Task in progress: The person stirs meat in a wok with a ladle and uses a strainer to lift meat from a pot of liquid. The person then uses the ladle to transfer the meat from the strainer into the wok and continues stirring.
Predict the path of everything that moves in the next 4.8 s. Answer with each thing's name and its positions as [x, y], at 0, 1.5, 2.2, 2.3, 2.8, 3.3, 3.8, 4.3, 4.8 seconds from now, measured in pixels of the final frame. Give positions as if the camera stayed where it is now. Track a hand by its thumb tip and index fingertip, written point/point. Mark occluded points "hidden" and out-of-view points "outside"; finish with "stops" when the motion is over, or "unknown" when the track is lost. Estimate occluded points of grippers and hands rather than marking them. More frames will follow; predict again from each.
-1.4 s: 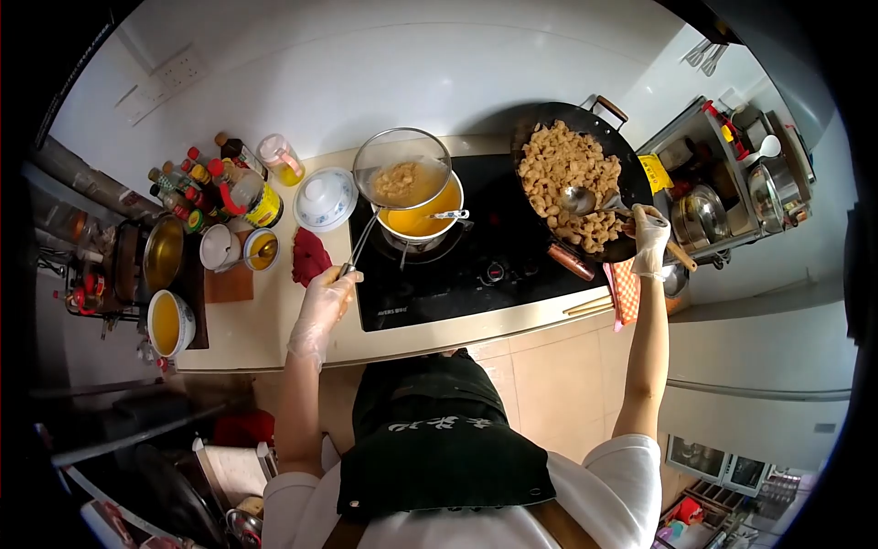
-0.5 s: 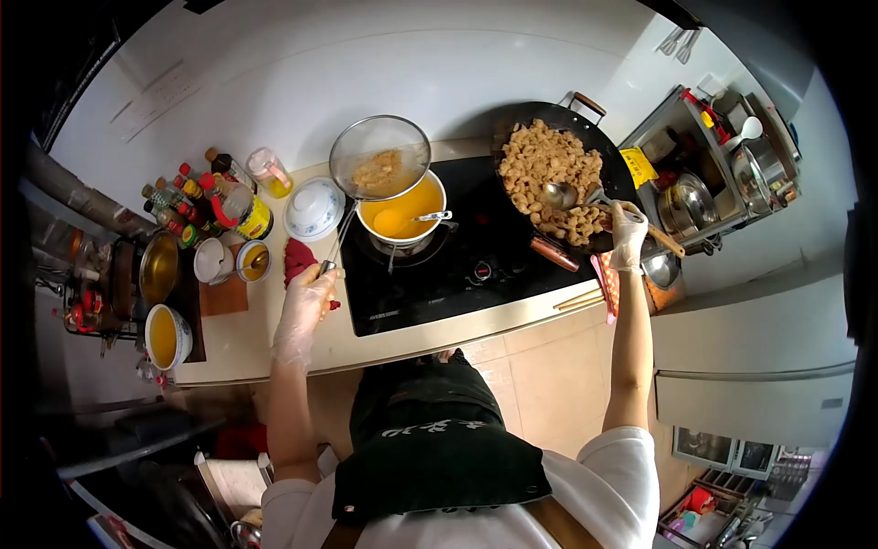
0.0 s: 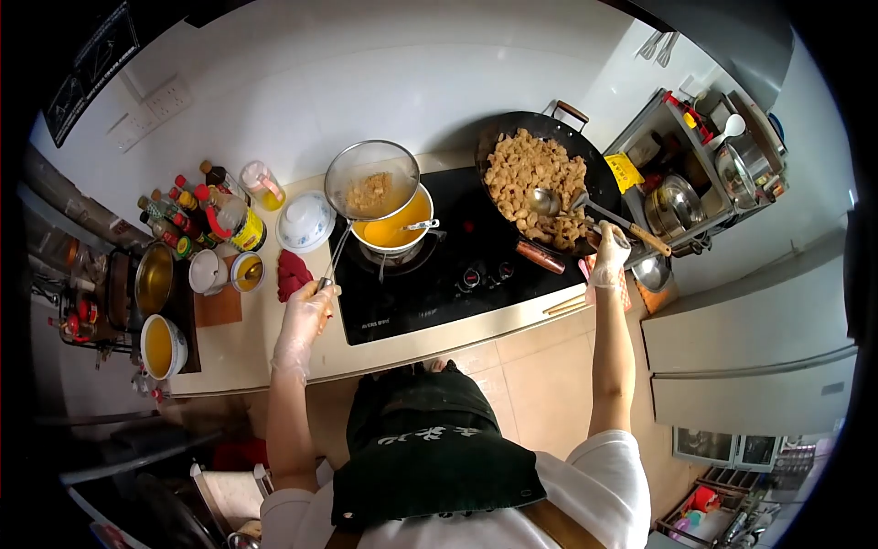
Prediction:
metal mesh strainer: [369, 187] [370, 213] [361, 201] [361, 199] [361, 202] [360, 199] [371, 192] stops
steel ladle: [572, 213] [425, 190] [400, 214] [400, 215] [399, 212] [398, 204] [579, 197] [573, 204] [570, 209]
left hand: [330, 285]/[338, 291] [345, 301]/[348, 309] [333, 290]/[337, 298] [331, 290]/[335, 298] [332, 291]/[334, 298] [331, 289]/[335, 297] [333, 284]/[339, 293] stops
right hand: [605, 221]/[601, 224] [470, 199]/[466, 205] [455, 289]/[431, 275] [457, 288]/[432, 274] [456, 287]/[433, 275] [446, 266]/[440, 256] [620, 200]/[618, 202] [597, 201]/[594, 206] [608, 215]/[604, 218]

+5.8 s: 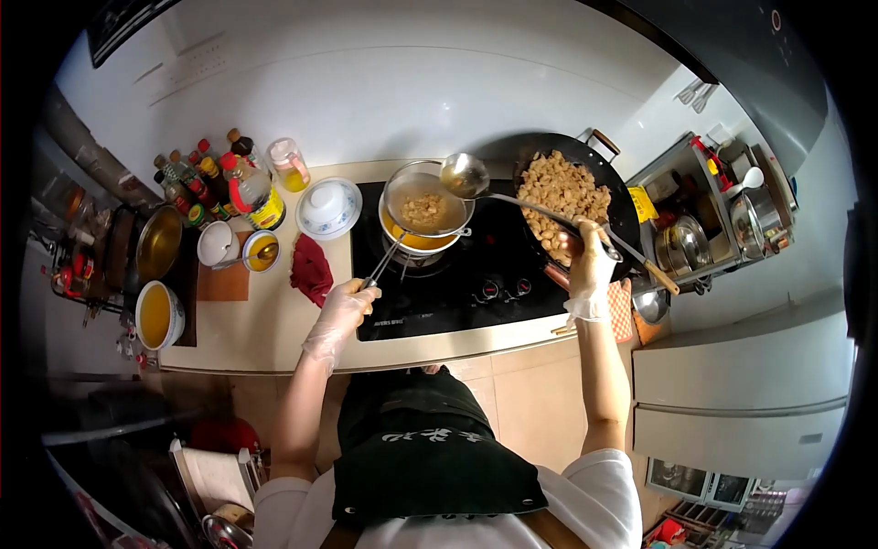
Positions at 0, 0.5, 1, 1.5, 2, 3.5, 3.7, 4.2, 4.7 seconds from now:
metal mesh strainer: [424, 206] [416, 208] [422, 200] [420, 177] [421, 173] [415, 193] stops
steel ladle: [521, 202] [459, 222] [461, 235] [466, 214] [468, 211] [601, 240] [602, 242] [602, 238] [601, 234]
left hand: [378, 291]/[376, 298] [373, 293]/[371, 301] [372, 287]/[370, 295] [363, 271]/[364, 279] [361, 268]/[363, 275] [360, 285]/[368, 293] stops
right hand: [587, 223]/[579, 222] [491, 294]/[487, 280] [499, 314]/[485, 298] [505, 308]/[489, 285] [505, 302]/[489, 283] [630, 252]/[626, 254] [626, 246]/[621, 250] [629, 237]/[625, 240] [627, 231]/[623, 234]

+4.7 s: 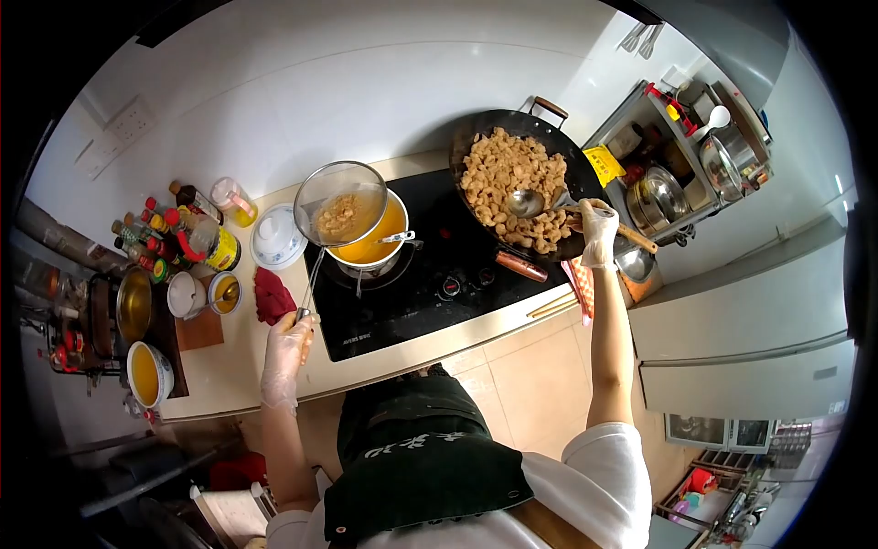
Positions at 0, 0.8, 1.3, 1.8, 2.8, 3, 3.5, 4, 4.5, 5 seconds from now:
metal mesh strainer: [339, 211] [338, 212] [342, 215] [350, 222] [340, 228] [339, 226] [336, 225] [335, 225] [334, 225] [328, 232]
steel ladle: [554, 209] [557, 210] [557, 220] [529, 187] [382, 238] [381, 239] [378, 237] [376, 239] [376, 242] [374, 248]
right hand: [583, 200]/[579, 204] [585, 203]/[581, 206] [599, 225]/[597, 229] [594, 195]/[586, 197] [437, 314]/[417, 307] [438, 318]/[417, 309] [433, 313]/[414, 308] stops

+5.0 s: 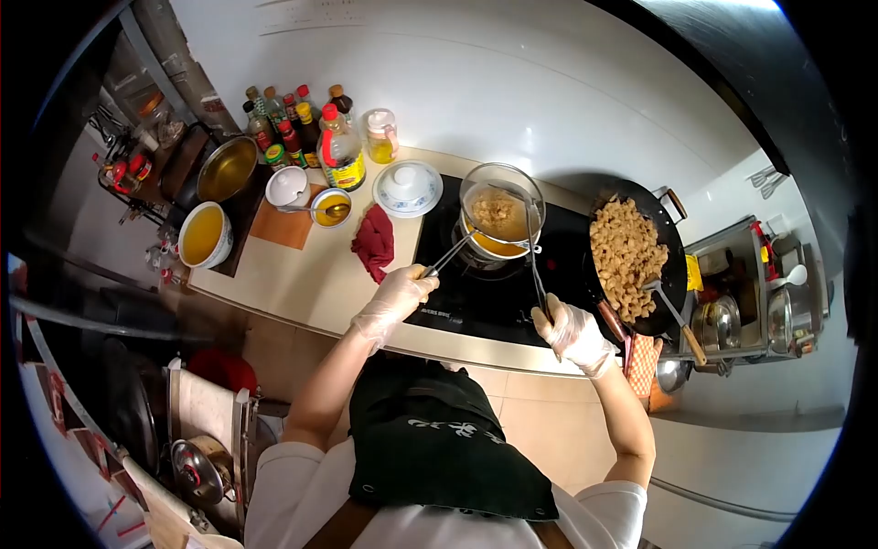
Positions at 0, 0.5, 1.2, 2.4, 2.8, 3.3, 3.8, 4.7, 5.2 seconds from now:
metal mesh strainer: [497, 209] [502, 212] [508, 210] [523, 209] [522, 206] [521, 201] [541, 199] [516, 189] [521, 188]
steel ladle: [530, 243] [574, 232] [633, 279] [461, 304] [473, 292] stops
metal spatula with wooden handle: [675, 314] [675, 314] [675, 314] [675, 314] [675, 314] [672, 311] [692, 309] [674, 299] [656, 309]
left hand: [437, 280]/[431, 291] [439, 281]/[435, 291] [446, 284]/[445, 292] [460, 282]/[458, 291] [455, 275]/[455, 282] [468, 280]/[469, 287] [499, 286]/[497, 297] [465, 273]/[468, 280] [468, 270]/[472, 277]
right hand: [549, 324]/[539, 308] [614, 281]/[608, 287] [623, 335]/[624, 326] [510, 326]/[502, 321] [505, 335]/[497, 334] [685, 352]/[696, 334] [732, 299]/[726, 291] [690, 339]/[696, 326] [672, 342]/[675, 335]

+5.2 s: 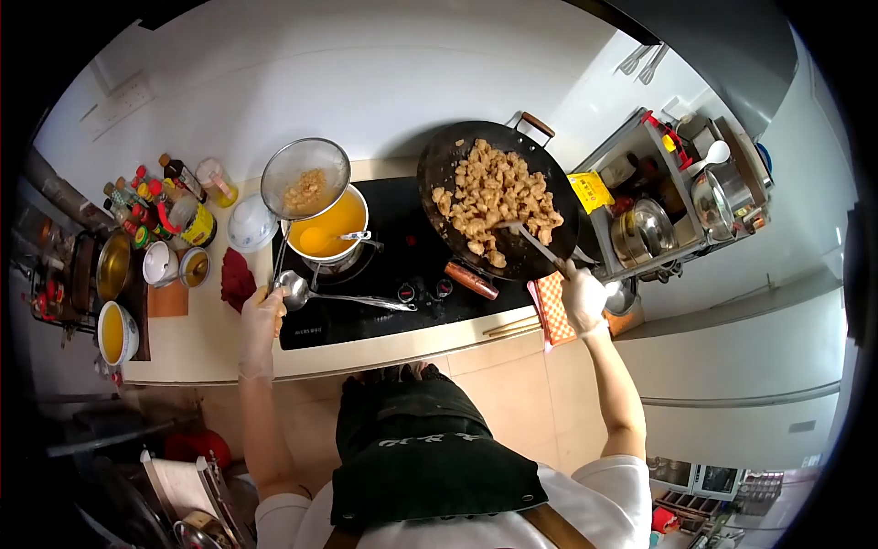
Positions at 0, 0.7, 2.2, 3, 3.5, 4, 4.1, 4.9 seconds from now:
metal mesh strainer: [305, 187] [303, 192] [326, 189] [323, 194] [314, 199] [303, 206] stops
metal spatula with wooden handle: [538, 246] [591, 199] [563, 187] [540, 239] [531, 230] [547, 235] [539, 237] [542, 275]
left hand: [278, 289]/[288, 294] [288, 296]/[291, 304] [309, 291]/[312, 304] [295, 298]/[302, 304] [289, 306]/[296, 310] [285, 311]/[295, 315] [284, 311]/[294, 315] [291, 309]/[295, 317]
right hand: [566, 277]/[569, 268] [616, 195]/[618, 197] [601, 203]/[592, 174] [564, 273]/[560, 259] [554, 264]/[549, 247] [568, 279]/[567, 260] [564, 283]/[563, 262] [572, 318]/[574, 305]

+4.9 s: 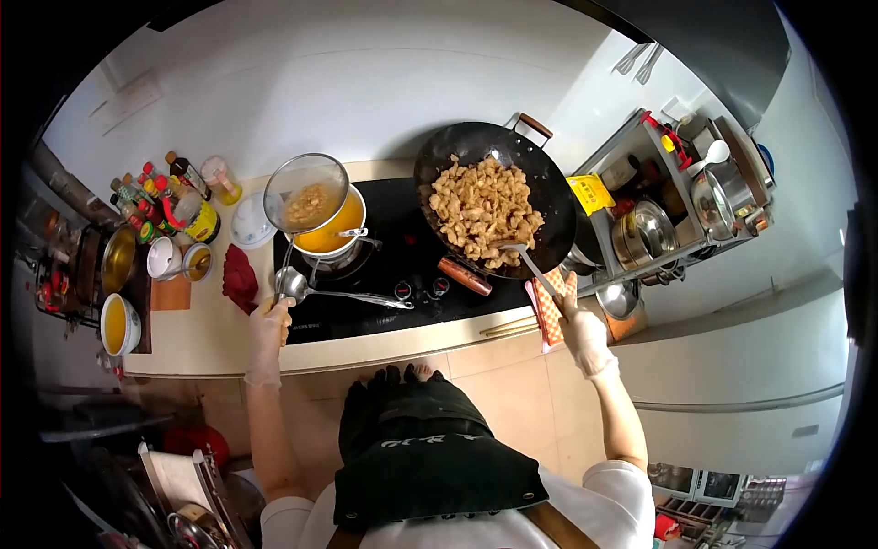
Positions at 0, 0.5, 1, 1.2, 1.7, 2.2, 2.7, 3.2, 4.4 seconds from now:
metal mesh strainer: [305, 200] [304, 201] [289, 201] [286, 200] [291, 198] [300, 198] [295, 197] [297, 192] [308, 195]
metal spatula with wooden handle: [536, 272] [525, 253] [510, 245] [506, 247] [505, 233] [493, 240] [499, 241] [534, 239] [546, 231]
right hand: [567, 316]/[569, 303] [553, 291]/[556, 272] [538, 283]/[541, 267] [530, 287]/[538, 269] [530, 274]/[533, 257] [514, 278]/[519, 262] [533, 273]/[533, 255] [570, 209]/[557, 204] [564, 259]/[569, 257]

